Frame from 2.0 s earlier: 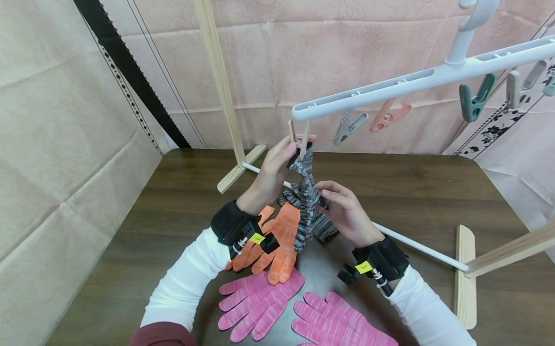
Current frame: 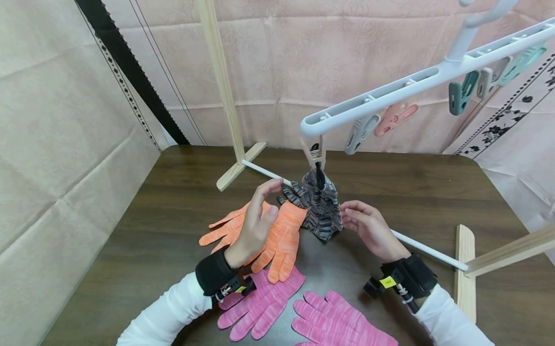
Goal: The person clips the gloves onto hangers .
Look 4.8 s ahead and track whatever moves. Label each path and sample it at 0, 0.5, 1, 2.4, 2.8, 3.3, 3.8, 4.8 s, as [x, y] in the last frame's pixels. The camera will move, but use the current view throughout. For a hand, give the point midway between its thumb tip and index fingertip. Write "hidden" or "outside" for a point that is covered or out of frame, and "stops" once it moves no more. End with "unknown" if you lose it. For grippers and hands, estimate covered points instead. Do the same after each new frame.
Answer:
left hand: [277, 194] [294, 220] [316, 238] [325, 205] [327, 200] [328, 193] [330, 182] [330, 165]
right hand: [342, 209] [336, 218] [332, 226] [326, 239] [327, 239] [328, 241] stops

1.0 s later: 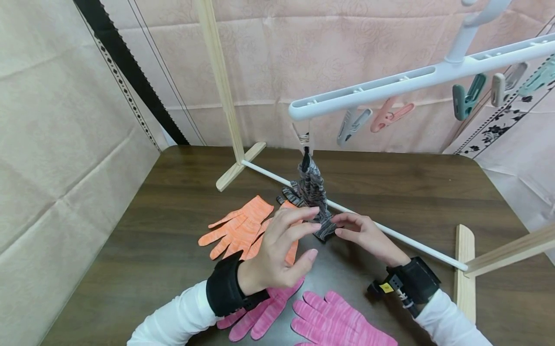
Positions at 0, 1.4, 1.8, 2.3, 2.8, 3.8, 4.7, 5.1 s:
left hand: [315, 237] [323, 205] [326, 200] [327, 193] [328, 182] [329, 165] [338, 141] [339, 131]
right hand: [331, 226] [325, 239] [326, 239] [327, 241] stops

